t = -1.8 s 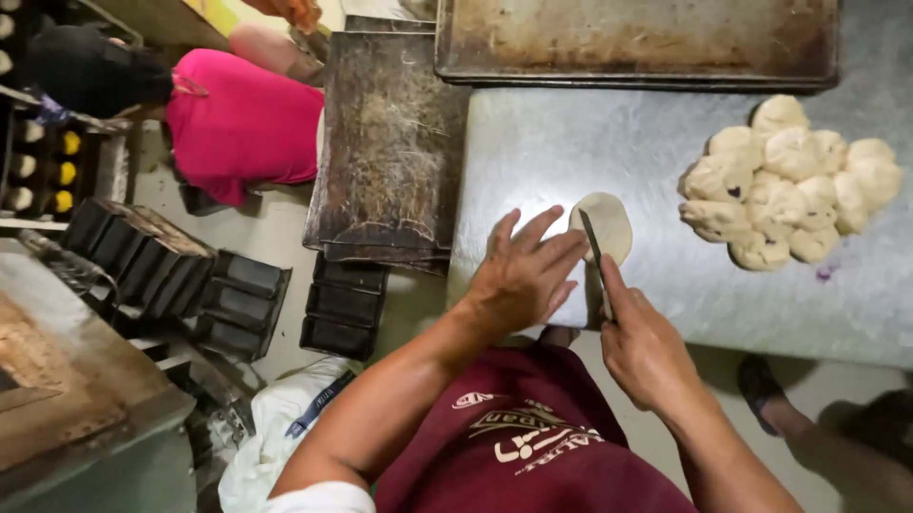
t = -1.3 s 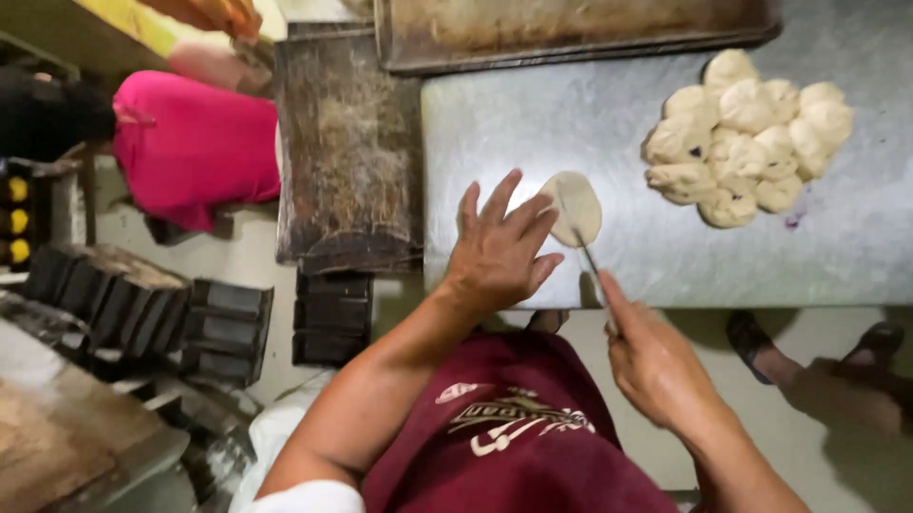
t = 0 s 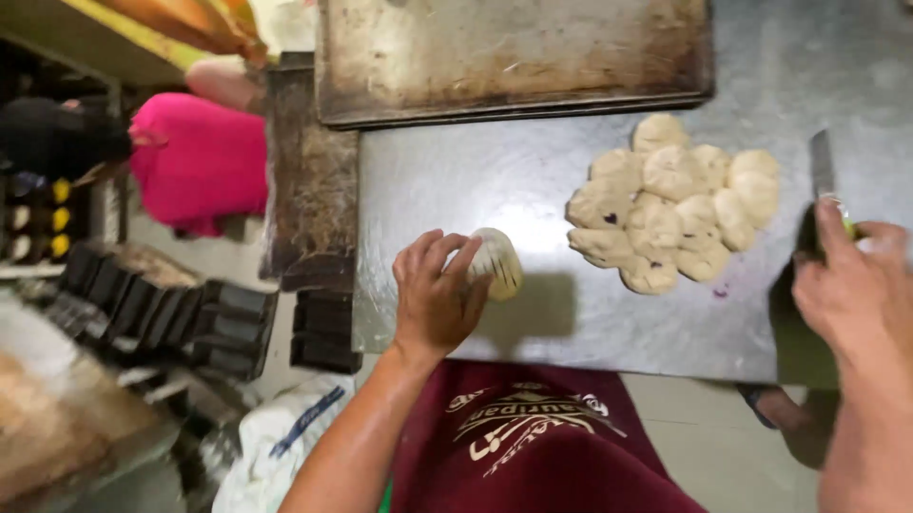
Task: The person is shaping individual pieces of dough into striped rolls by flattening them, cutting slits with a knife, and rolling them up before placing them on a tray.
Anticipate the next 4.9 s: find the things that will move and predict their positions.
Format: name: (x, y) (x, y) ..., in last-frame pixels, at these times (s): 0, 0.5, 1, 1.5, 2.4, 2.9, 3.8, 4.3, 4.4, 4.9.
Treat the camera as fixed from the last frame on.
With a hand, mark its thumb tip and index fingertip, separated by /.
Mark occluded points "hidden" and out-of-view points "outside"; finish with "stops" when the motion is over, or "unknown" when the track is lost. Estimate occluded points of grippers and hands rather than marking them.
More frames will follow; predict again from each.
green utility knife: (832, 202) hidden hidden hidden (851, 213) stops
filled dough piece: (494, 264) (498, 266) (507, 308) (493, 296) (478, 255) outside outside stops
filled dough piece: (756, 195) (756, 195) (756, 195) (756, 195) (756, 195) (758, 197) (761, 199) outside outside (764, 123)
filled dough piece: (753, 164) hidden hidden hidden hidden hidden (752, 173) outside outside (805, 73)
left hand: (484, 274)/(474, 241) (521, 287)/(482, 253) (516, 335)/(498, 291) (489, 312)/(478, 288) (463, 272)/(465, 237) (452, 247)/(455, 191) (466, 241)/(468, 210) (449, 254)/(445, 221) (431, 282)/(424, 248) (315, 358)/(304, 327)
right hand: (807, 262)/(822, 201) (502, 245)/(510, 242) (512, 319)/(507, 297) (505, 318)/(495, 290) (493, 287)/(501, 243) outside (772, 201)/(778, 181) outside outside (808, 129)/(818, 105)

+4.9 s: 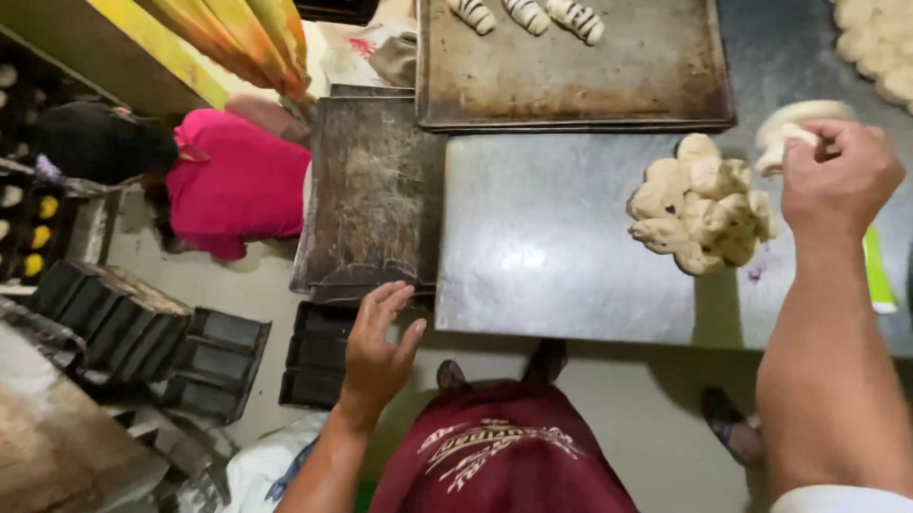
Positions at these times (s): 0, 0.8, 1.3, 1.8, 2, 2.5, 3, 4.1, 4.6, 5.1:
green utility knife: (874, 264) (874, 264) (874, 264) (854, 272) (649, 310) (585, 331) (583, 288) (825, 251) (832, 273) (832, 273)
filled dough piece: (792, 143) (547, 238) (559, 233) (564, 244) (564, 244) (564, 244) (564, 244) (564, 244) (560, 241) (555, 237)
filled dough piece: (809, 115) (721, 147) stops
left hand: (420, 328)/(411, 298) (593, 296)/(582, 262) (602, 298)/(576, 232) (571, 276)/(545, 225) (538, 280)/(527, 245) (545, 293)/(541, 257) (560, 288)/(557, 247) unknown
right hand: (821, 148)/(827, 132) (534, 221)/(524, 208) (750, 193)/(752, 178) (822, 280)/(855, 223) (666, 343)/(648, 264) (590, 359)/(575, 288) (589, 333)/(583, 262) (830, 286)/(857, 233) (607, 259)/(593, 243) (561, 222)/(570, 226)

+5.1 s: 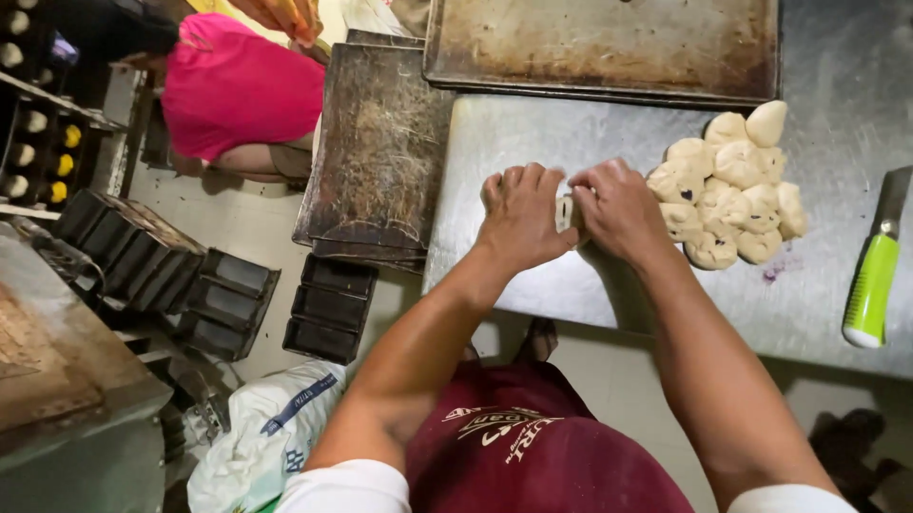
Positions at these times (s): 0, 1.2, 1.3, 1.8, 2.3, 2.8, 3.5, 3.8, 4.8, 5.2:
filled dough piece: (566, 212) (567, 253) (565, 233) (548, 233) outside outside stops
filled dough piece: (766, 123) (766, 123) (766, 123) (766, 123) (766, 123) (766, 123) (766, 123) (786, 140) (534, 223) (542, 239)
left hand: (581, 238)/(559, 193) (561, 239)/(553, 225) (556, 240)/(554, 223) (521, 255)/(534, 185) (537, 217)/(534, 171) outside (660, 10)/outside (563, 156)/(567, 96) (552, 313)/(556, 231) (573, 301)/(562, 221)
right hand: (574, 197)/(585, 202) (573, 264)/(581, 243) (574, 259)/(578, 235) (556, 250)/(559, 235) outside outside (824, 117)/(828, 115) (766, 151)/(787, 133) (526, 179)/(515, 145) (849, 288)/(894, 260)

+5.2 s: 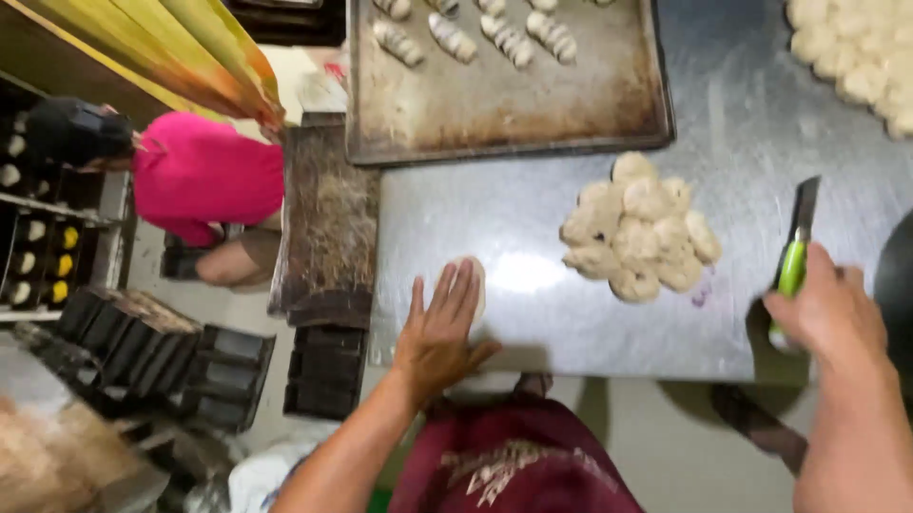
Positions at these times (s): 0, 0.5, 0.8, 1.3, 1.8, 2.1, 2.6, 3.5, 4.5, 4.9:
green utility knife: (795, 259) (534, 328) (478, 314) (491, 345) (482, 330) (487, 329) (772, 250) hidden hidden hidden
left hand: (504, 341)/(478, 269) (413, 303)/(410, 271) (432, 317)/(445, 289) (440, 320)/(450, 285) (448, 321)/(458, 279) (458, 323)/(466, 276) (447, 284)/(444, 252) (471, 308)/(458, 259) (461, 321)/(450, 290) (451, 286)/(446, 263)
right hand: (770, 288)/(810, 254) (522, 380)/(528, 303) (465, 378)/(461, 307) (475, 401)/(473, 335) (475, 393)/(475, 322) (482, 396)/(482, 322) (753, 285)/(772, 252) (474, 262)/(487, 263) (471, 325)/(467, 289) (476, 294)/(476, 271)

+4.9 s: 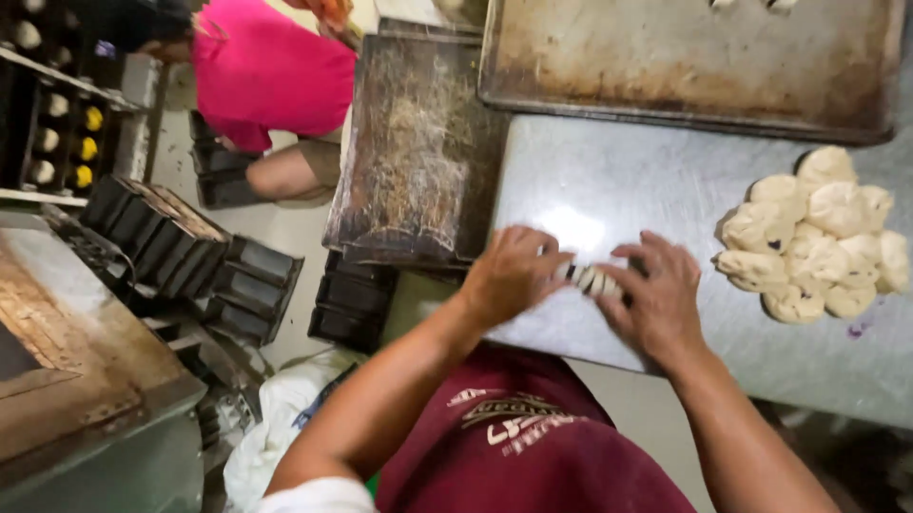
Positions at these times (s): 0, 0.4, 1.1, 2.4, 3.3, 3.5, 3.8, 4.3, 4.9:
filled dough piece: (592, 281) (598, 252) (769, 120) hidden outside stops
filled dough piece: (892, 261) (892, 261) hidden hidden (861, 273) (871, 259) (869, 281) outside (581, 259)
left hand: (568, 281)/(571, 256) (582, 260)/(585, 236) (612, 150)/(632, 104) (782, 61)/outside (480, 324)/(478, 283) (498, 337)/(494, 299) (530, 348)/(533, 313) (452, 323)/(450, 279) (610, 345)/(614, 300)
right hand: (593, 295)/(598, 269) (599, 266)/(602, 243) (764, 149)/(778, 120) outside (887, 246)/(890, 235) (898, 244)/(894, 228) (907, 270)/(889, 261) outside (572, 228)/(567, 207)

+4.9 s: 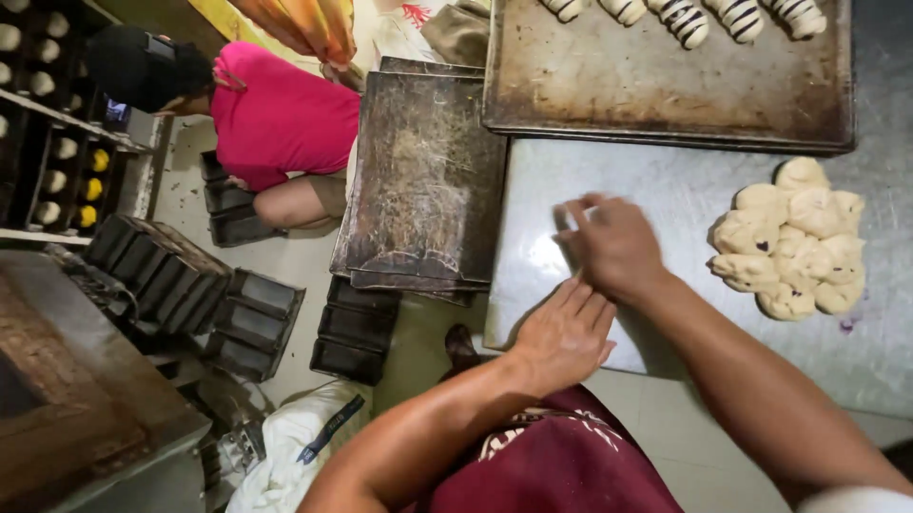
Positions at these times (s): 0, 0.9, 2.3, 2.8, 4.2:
green utility knife: outside (864, 407) (622, 311) (628, 332) hidden
filled dough piece: (582, 264) (606, 273) (606, 273) (606, 273) (608, 302)
left hand: (616, 345)/(616, 301) (597, 299)/(588, 247) (588, 317)/(597, 269) (601, 321)/(610, 269) (615, 331)/(602, 278)
right hand: (572, 236)/(566, 216) (819, 363)/(823, 312) (605, 360)/(621, 291) (622, 388)/(638, 319) (626, 287)/(625, 283)

